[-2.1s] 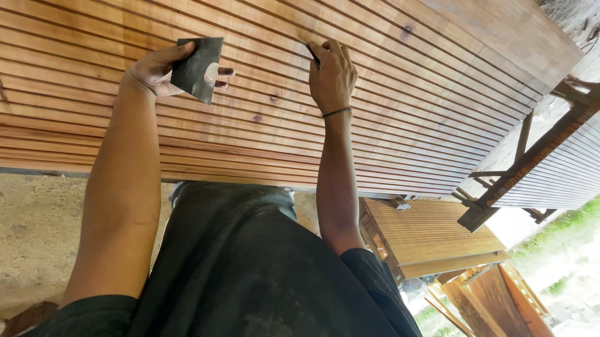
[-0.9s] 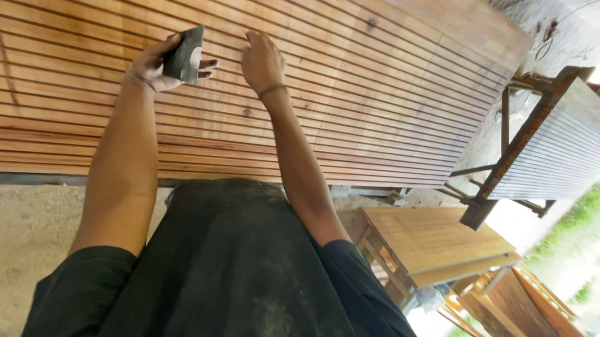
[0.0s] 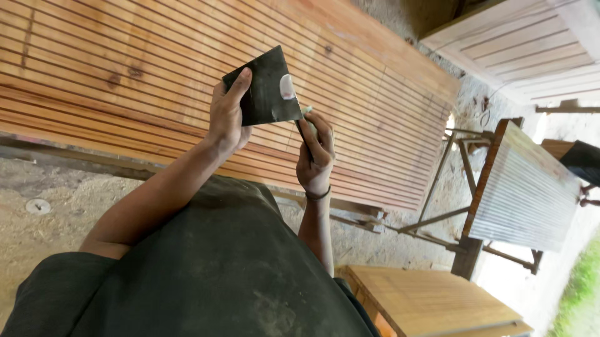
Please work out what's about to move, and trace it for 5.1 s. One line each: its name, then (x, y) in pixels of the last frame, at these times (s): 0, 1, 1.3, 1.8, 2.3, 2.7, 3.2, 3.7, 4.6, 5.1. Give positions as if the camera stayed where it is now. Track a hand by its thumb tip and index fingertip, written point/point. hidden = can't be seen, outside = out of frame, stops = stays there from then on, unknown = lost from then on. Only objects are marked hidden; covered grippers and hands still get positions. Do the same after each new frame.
metal putty scraper blade: (265, 89) (239, 67) (245, 74) (242, 71) (250, 75) (235, 72) (228, 60) (230, 64) (148, 75) (158, 79)
smaller metal scraper blade: (304, 133) (299, 99) (288, 101) (270, 110) (308, 103) (293, 100) (293, 97) (269, 105) (288, 97) (283, 61)
left hand: (245, 73)/(256, 76) (225, 52)/(221, 84) (235, 63)/(234, 90) (231, 61)/(236, 89) (226, 52)/(243, 58) (205, 52)/(226, 54) (207, 50)/(211, 89) (214, 49)/(222, 77) (138, 61)/(151, 57) (147, 61)/(166, 64)
right hand: (310, 135)/(299, 120) (294, 111)/(282, 93) (279, 112)/(271, 91) (269, 122)/(255, 104) (310, 121)/(319, 99) (297, 109)/(283, 93) (289, 112)/(275, 89) (266, 114)/(251, 93) (296, 99)/(291, 90) (283, 65)/(280, 49)

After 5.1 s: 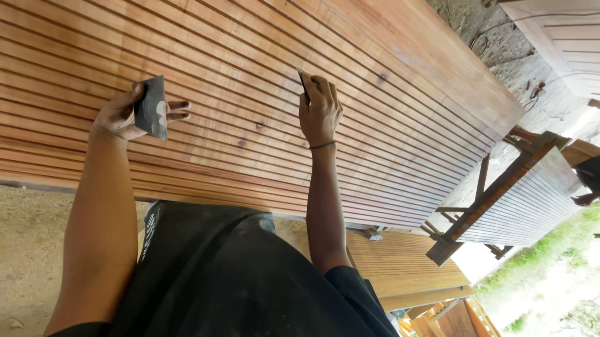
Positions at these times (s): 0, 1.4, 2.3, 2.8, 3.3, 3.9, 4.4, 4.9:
metal putty scraper blade: (152, 107) (161, 109) (162, 109) (160, 112) (160, 112) (210, 110) (268, 132) (283, 148)
smaller metal scraper blade: (305, 86) (316, 73) (312, 69) (308, 76) (326, 86) (278, 113) (309, 180) (337, 190)
left hand: (137, 85)/(161, 87) (149, 87)/(173, 89) (153, 92)/(177, 97) (149, 89)/(169, 94) (149, 93)/(170, 93) (187, 94)/(206, 82) (249, 114)/(259, 109) (258, 132)/(274, 125)
right hand: (305, 91)/(302, 72) (317, 79)/(309, 68) (313, 75)/(306, 66) (307, 79)/(304, 72) (322, 81)/(322, 72) (283, 118)/(281, 97) (314, 181)/(308, 164) (336, 200)/(342, 185)

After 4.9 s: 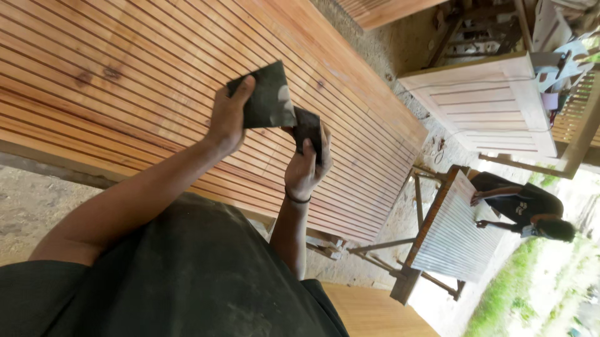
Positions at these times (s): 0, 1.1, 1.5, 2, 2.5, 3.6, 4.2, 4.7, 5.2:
metal putty scraper blade: (265, 97) (183, 50) (179, 81) (189, 81) (188, 84) (186, 84) (186, 90) (187, 87) (184, 80)
smaller metal scraper blade: (307, 129) (271, 112) (258, 101) (263, 88) (260, 93) (302, 97) (282, 91) (283, 88) (275, 81)
left hand: (249, 76)/(260, 80) (166, 32)/(182, 34) (169, 67)/(186, 72) (183, 67)/(198, 75) (181, 66)/(198, 71) (181, 68)/(198, 73) (182, 73)/(200, 80) (184, 69)/(201, 76) (180, 62)/(199, 72)
right hand: (306, 142)/(311, 121) (282, 111)/(277, 99) (272, 103)/(266, 99) (272, 92)/(270, 89) (267, 95)/(265, 89) (302, 103)/(303, 90) (273, 96)/(279, 80) (273, 95)/(280, 78) (274, 88)/(274, 78)

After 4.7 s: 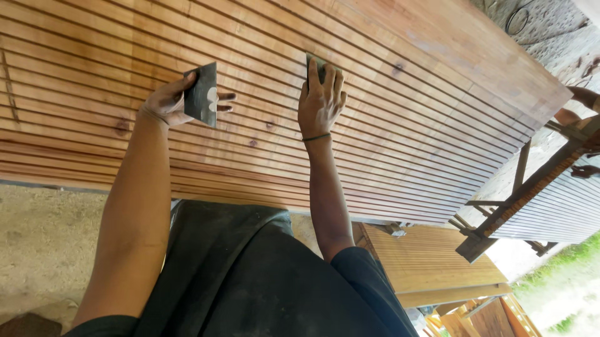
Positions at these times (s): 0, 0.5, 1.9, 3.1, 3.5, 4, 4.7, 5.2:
metal putty scraper blade: (202, 94) (194, 89) (200, 98) (219, 121) (218, 120) (225, 121) (188, 79) (199, 82)
smaller metal scraper blade: (321, 70) (310, 58) (350, 72) (268, 154) (260, 161) (267, 155) (287, 85) (292, 68)
left hand: (192, 73)/(216, 74) (184, 69)/(210, 72) (188, 80)/(213, 80) (202, 107)/(208, 124) (203, 105)/(217, 115) (212, 108)/(217, 126) (172, 62)/(192, 57) (186, 64)/(208, 61)
right hand: (309, 80)/(316, 57) (309, 67)/(308, 52) (335, 69)/(335, 60) (262, 168)/(250, 154) (256, 173)/(242, 159) (261, 166)/(248, 150) (302, 85)/(293, 71) (302, 71)/(299, 65)

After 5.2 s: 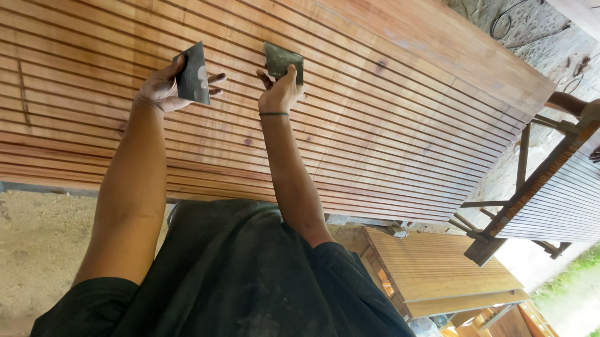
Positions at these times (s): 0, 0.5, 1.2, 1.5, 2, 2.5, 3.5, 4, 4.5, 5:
metal putty scraper blade: (193, 74) (199, 79) (219, 74) (230, 68) (235, 132) (230, 137) (186, 210) (215, 229) (242, 201) (249, 187)
smaller metal scraper blade: (283, 64) (279, 76) (306, 71) (310, 99) (298, 134) (288, 149) (272, 211) (253, 225) (263, 218) (268, 223)
left hand: (180, 56)/(202, 55) (186, 58)/(209, 54) (204, 58)/(226, 54) (216, 56)/(231, 57) (215, 125)/(233, 114) (209, 129)/(229, 111) (166, 210)/(190, 171) (218, 219)/(230, 203) (254, 180)/(243, 187) (262, 167)/(252, 176)
right hand: (292, 65)/(290, 61) (286, 71)/(281, 63) (305, 70)/(309, 60) (321, 98)/(317, 80) (309, 131)/(298, 113) (296, 152)/(287, 135) (276, 224)/(256, 214) (253, 239)/(230, 236) (269, 225)/(250, 217) (270, 229)/(250, 224)

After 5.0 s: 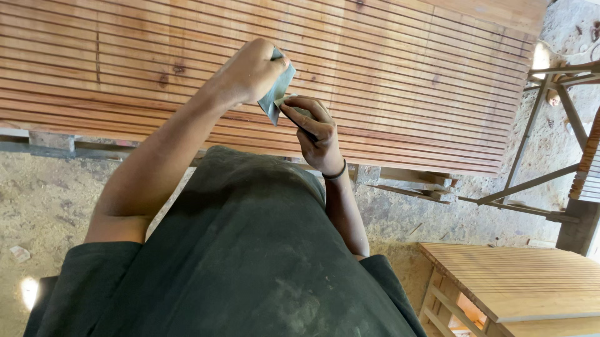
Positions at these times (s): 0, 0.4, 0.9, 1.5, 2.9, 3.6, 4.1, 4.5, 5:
metal putty scraper blade: (278, 87) (273, 73) (251, 88) (266, 79) (226, 46) (221, 23) (224, 24) (202, 29) (206, 51)
smaller metal scraper blade: (297, 114) (291, 116) (296, 108) (302, 106) (284, 61) (276, 45) (264, 58) (304, 10) (293, 10)
left hand: (287, 60)/(280, 77) (280, 44)/(264, 68) (243, 61)/(249, 70) (239, 59)/(251, 59) (208, 31)/(229, 39) (202, 9)/(223, 29) (203, 10)/(222, 18) (193, 13)/(209, 14) (200, 27)/(223, 37)
right hand: (300, 128)/(281, 108) (296, 131)/(276, 110) (309, 114)/(294, 98) (303, 106)/(292, 89) (281, 84)/(261, 61) (279, 64)/(257, 40) (273, 66)/(253, 54) (308, 17)/(297, 4) (292, 16)/outside

